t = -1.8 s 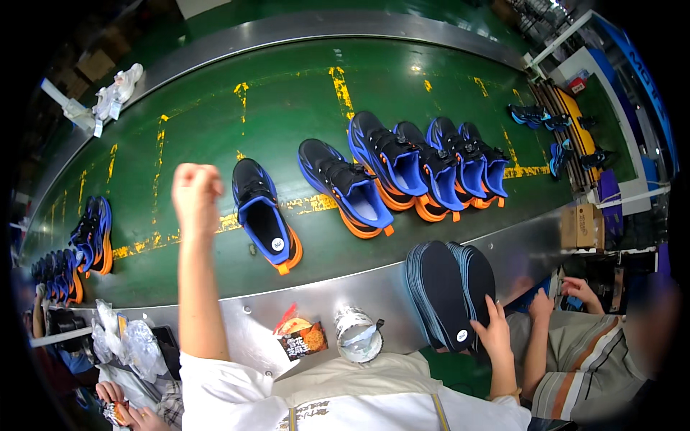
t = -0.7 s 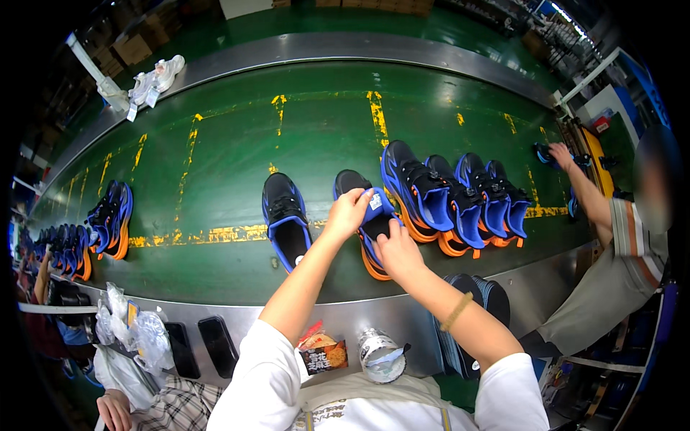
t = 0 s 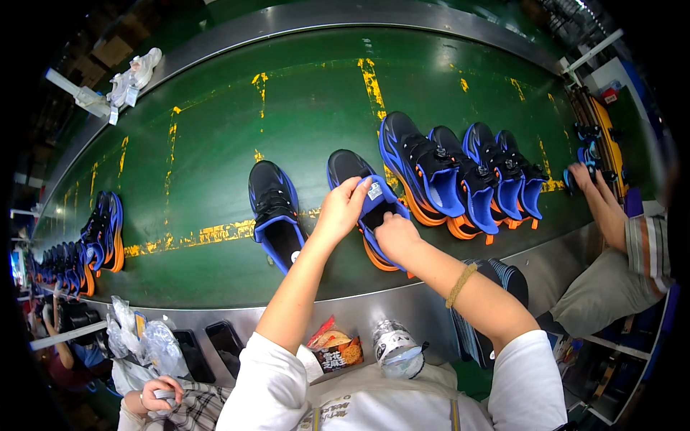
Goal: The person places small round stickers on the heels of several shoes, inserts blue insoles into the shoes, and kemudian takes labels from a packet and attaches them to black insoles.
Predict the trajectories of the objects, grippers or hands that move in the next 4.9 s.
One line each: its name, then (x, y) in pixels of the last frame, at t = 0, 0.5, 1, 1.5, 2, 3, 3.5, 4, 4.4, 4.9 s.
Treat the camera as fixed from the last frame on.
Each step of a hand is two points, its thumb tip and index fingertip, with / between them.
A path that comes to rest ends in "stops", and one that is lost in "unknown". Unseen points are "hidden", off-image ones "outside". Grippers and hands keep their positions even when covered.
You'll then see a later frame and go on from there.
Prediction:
black, blue and orange sneaker: (364, 207) (368, 210) (369, 213) (340, 214) (315, 222) stops
black, blue and orange sneaker: (418, 169) (418, 169) (418, 169) (418, 169) (411, 172) (398, 205) (402, 213) (404, 211) (397, 210) (392, 208)
black insole with blue underside: (377, 219) (379, 222) (381, 233) (341, 216) hidden hidden hidden hidden hidden (337, 254)
black insole with blue underside: (487, 329) (487, 329) (487, 329) (504, 303) (508, 309) (423, 245) (418, 237) (414, 231) (411, 227) (410, 235)
left hand: (368, 183)/(366, 190) (369, 183)/(361, 176) (381, 205)/(371, 186) (303, 170)/(295, 160) (436, 162)/(414, 134) (413, 180)/(403, 178) (419, 179)/(407, 183) (415, 181)/(406, 187) (410, 184)/(398, 185) (406, 204)/(404, 186)
right hand: (384, 239)/(387, 234) (386, 244)/(389, 242) (401, 278)/(407, 269) (469, 322)/(483, 298) (496, 351)/(516, 338) (420, 226)/(421, 218) (427, 224)/(429, 220) (418, 223)/(416, 215) (406, 223)/(403, 212) (409, 263)/(419, 255)

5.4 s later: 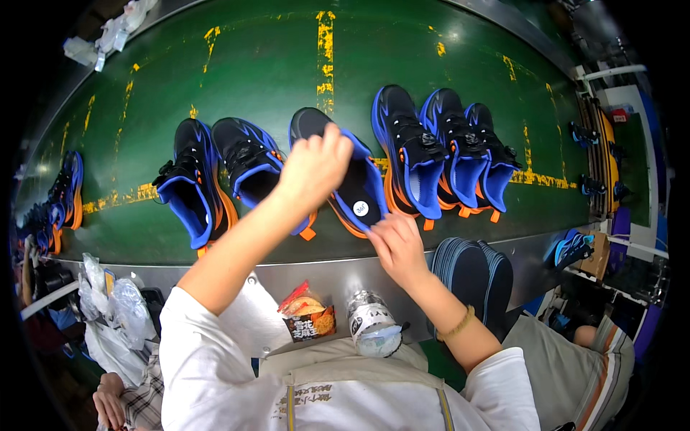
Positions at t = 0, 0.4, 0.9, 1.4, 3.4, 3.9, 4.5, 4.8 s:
black, blue and orange sneaker: (341, 175) (336, 173) (317, 151) stops
black, blue and orange sneaker: (408, 153) (408, 153) (408, 153) (400, 184) (391, 179) (389, 191) (361, 171) (361, 171)
black, blue and orange sneaker: (454, 149) (454, 149) (454, 149) (454, 149) (454, 149) (454, 149) (434, 146) (454, 167)
black insole with blue underside: (499, 291) (502, 297) (506, 303) (486, 275) (422, 196) (478, 218) stops
black insole with blue underside: (469, 286) (469, 286) (469, 286) (469, 286) (469, 286) (469, 286) (478, 288) (503, 292)
left hand: (342, 160)/(341, 150) (309, 132)/(310, 124) (426, 163)/(412, 131) (418, 149)/(389, 153) (404, 160)/(393, 134) (408, 208)/(405, 182) (443, 215)/(435, 193) (480, 230)/(476, 201)
right hand: (370, 238)/(375, 232) (476, 257)/(484, 243) (503, 329)/(515, 312) (469, 252)/(470, 256) (405, 242)/(409, 234) (420, 283)/(423, 269) (472, 335)/(492, 322) (506, 328)/(529, 315)

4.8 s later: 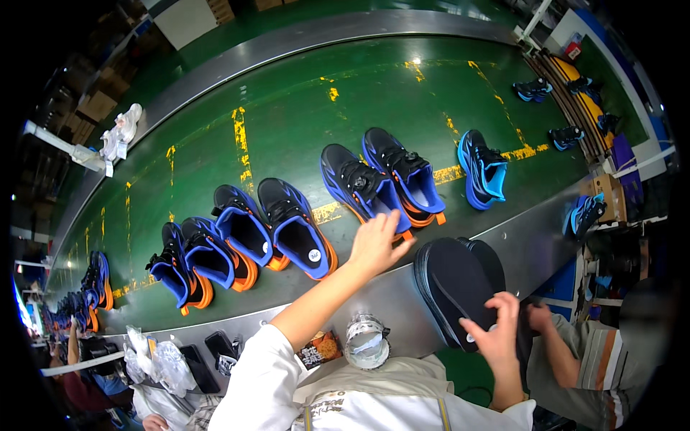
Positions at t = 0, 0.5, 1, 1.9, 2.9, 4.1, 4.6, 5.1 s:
black insole with blue underside: (458, 286) (387, 204) (368, 190) (365, 195) (376, 209) stops
black insole with blue underside: (491, 269) (491, 269) (491, 269) (491, 269) (491, 269) (503, 230) (415, 188) (417, 192)
left hand: (405, 237)/(389, 213) (350, 163)/(344, 172) (352, 169)/(340, 177) (351, 167)/(351, 176) (366, 184)/(353, 170) (414, 160)/(394, 166) (417, 166)/(396, 169) (415, 153)/(395, 165)
right hand: (466, 321)/(489, 301) (415, 225)/(419, 226) (372, 211)/(375, 201) (367, 210)/(370, 206) (402, 245)/(405, 236) (515, 234)/(514, 235) (421, 201)/(423, 200) (429, 205)/(430, 203)

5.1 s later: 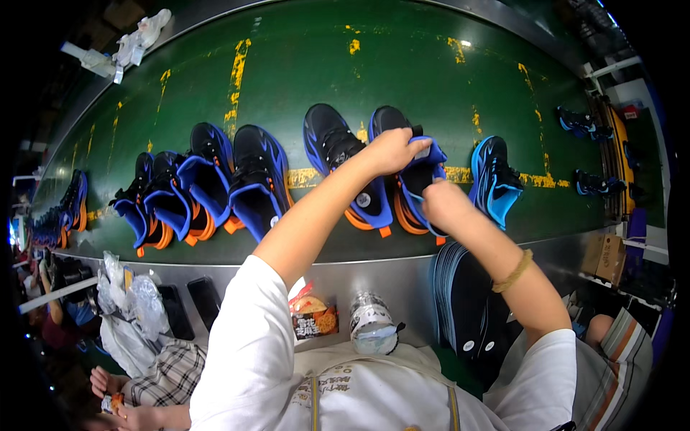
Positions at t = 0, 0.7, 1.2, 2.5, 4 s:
black, blue and orange sneaker: (409, 169) (407, 170) (398, 167) (384, 169) (399, 185)
black insole with blue underside: (418, 183) (415, 188) (409, 191) hidden (405, 196)
left hand: (429, 142)/(403, 146) (426, 148)/(400, 154) (418, 151)/(398, 142) (390, 212)/(388, 209) (420, 323)/(426, 312)
right hand: (427, 203)/(428, 200) (413, 203)/(415, 196) (407, 225)/(418, 222) (412, 249)/(417, 234) (452, 332)/(457, 323)

